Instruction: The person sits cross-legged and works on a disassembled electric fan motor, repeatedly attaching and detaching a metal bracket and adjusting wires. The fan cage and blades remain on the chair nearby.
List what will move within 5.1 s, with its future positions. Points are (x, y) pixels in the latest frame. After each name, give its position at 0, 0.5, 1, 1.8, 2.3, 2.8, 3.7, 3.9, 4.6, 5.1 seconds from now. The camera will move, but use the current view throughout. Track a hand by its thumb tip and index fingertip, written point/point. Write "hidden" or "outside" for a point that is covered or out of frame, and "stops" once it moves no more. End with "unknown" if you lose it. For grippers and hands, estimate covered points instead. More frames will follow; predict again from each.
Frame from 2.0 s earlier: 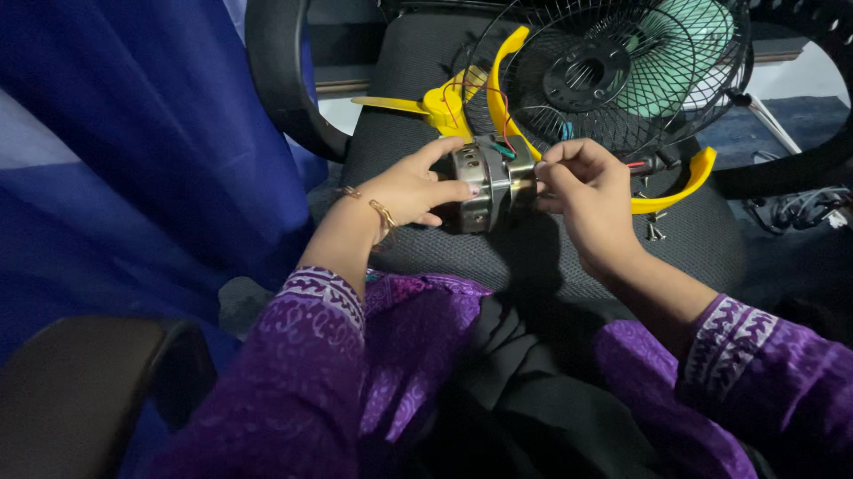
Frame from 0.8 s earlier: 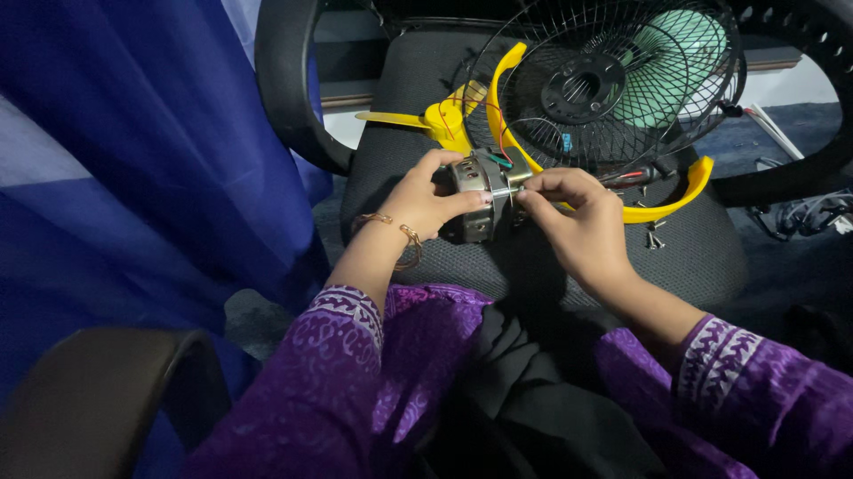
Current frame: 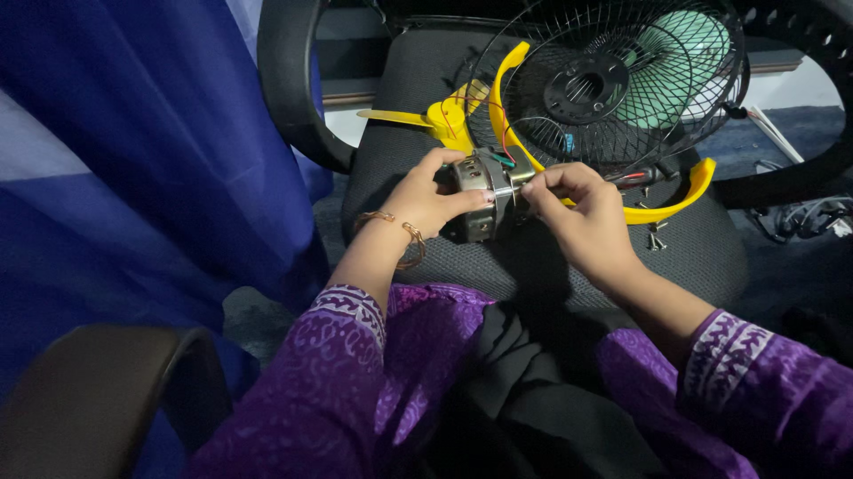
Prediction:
right hand: (532, 186)/(530, 190) (541, 186)/(539, 174) (535, 189)/(514, 171) stops

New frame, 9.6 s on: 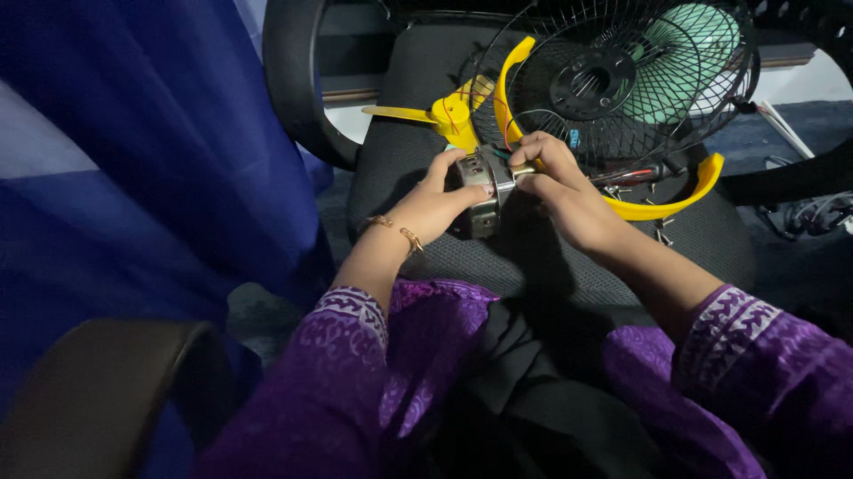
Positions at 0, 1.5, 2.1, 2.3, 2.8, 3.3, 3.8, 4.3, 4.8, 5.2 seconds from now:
left hand: (488, 192)/(463, 148) (487, 200)/(466, 156) (486, 198)/(465, 154) (485, 200)/(464, 155) (484, 200)/(462, 155) (485, 200)/(464, 154) (484, 199)/(465, 153) (507, 249)/(463, 145) (492, 228)/(446, 139) (495, 197)/(444, 141)
right hand: (525, 185)/(515, 166) (526, 186)/(517, 173) (527, 188)/(517, 172) (525, 185)/(517, 174) (522, 184)/(513, 176) (524, 189)/(515, 174) (526, 186)/(517, 180) (530, 183)/(516, 176) (528, 227)/(522, 148) (535, 198)/(521, 161)

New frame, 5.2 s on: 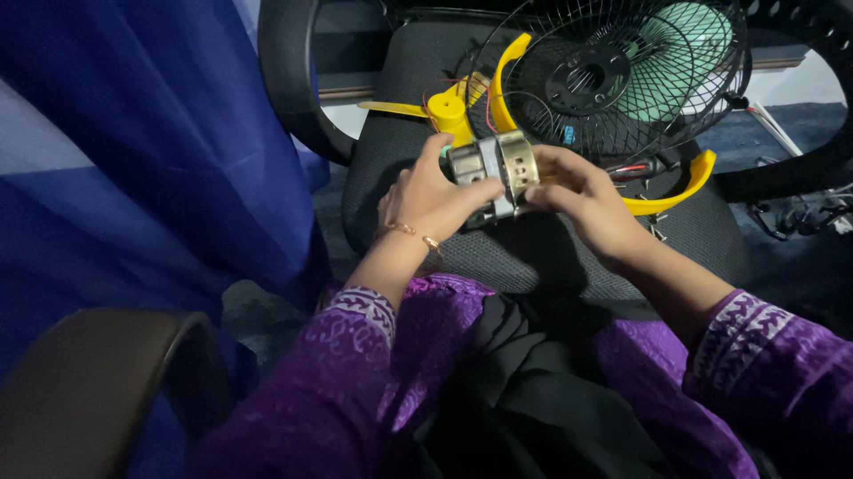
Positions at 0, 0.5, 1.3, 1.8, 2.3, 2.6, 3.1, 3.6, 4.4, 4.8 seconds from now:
curved yellow plastic bracket: (637, 206) (637, 206) (637, 206) (566, 178) (577, 188) (644, 224) stops
long metal bolt: hidden hidden hidden hidden hidden hidden (616, 197) (596, 209) (524, 163) (511, 179)
left hand: (498, 192)/(447, 135) (483, 158)/(450, 141) (493, 197)/(451, 134) (489, 190)/(454, 137) (486, 190)/(455, 139) (486, 191)/(454, 140) (488, 192)/(455, 139) (473, 197)/(439, 147) (487, 187)/(459, 152) (491, 187)/(455, 134)
right hand: (537, 193)/(524, 156) (543, 182)/(528, 171) (537, 183)/(527, 140) (585, 197)/(581, 195) (640, 205)/(649, 184) (639, 198)/(638, 186) (627, 202)/(629, 198) (607, 215)/(608, 204) (539, 170)/(537, 162) (531, 179)/(534, 178)

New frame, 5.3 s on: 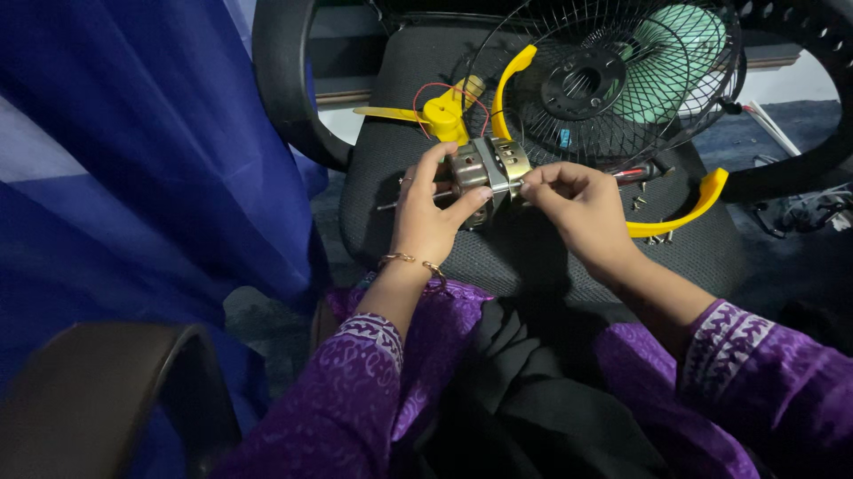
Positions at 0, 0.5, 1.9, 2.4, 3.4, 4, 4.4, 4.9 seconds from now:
right hand: (530, 187)/(526, 185) (528, 183)/(528, 188) (530, 193)/(513, 165) (529, 176)/(518, 167) (531, 186)/(517, 168) (531, 190)/(500, 152) (528, 174)/(504, 153) (528, 186)/(508, 154)

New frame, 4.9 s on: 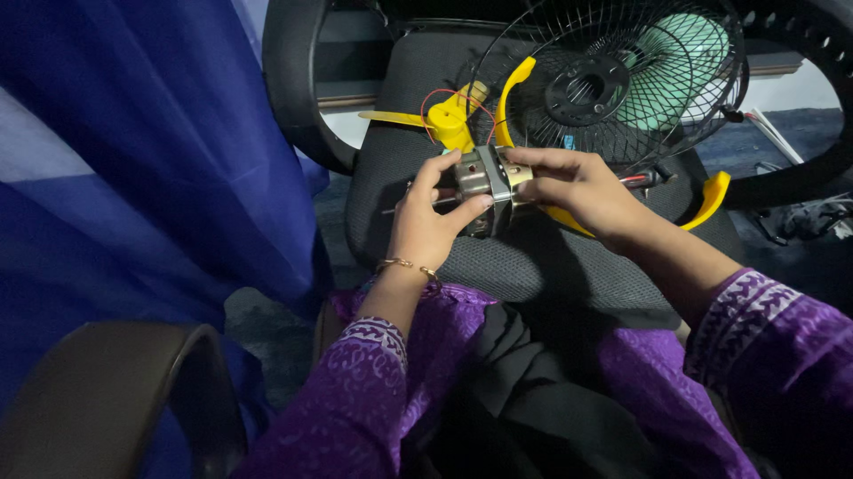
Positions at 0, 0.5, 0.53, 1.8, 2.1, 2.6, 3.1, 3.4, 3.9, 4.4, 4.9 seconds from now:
right hand: (531, 190)/(511, 158) (533, 189)/(508, 159) (532, 190)/(508, 158) (526, 196)/(507, 160) (534, 180)/(512, 165) (532, 180)/(511, 165) (522, 185)/(507, 168) (524, 195)/(508, 170) (527, 195)/(511, 165) (526, 202)/(527, 190) (526, 194)/(524, 186)

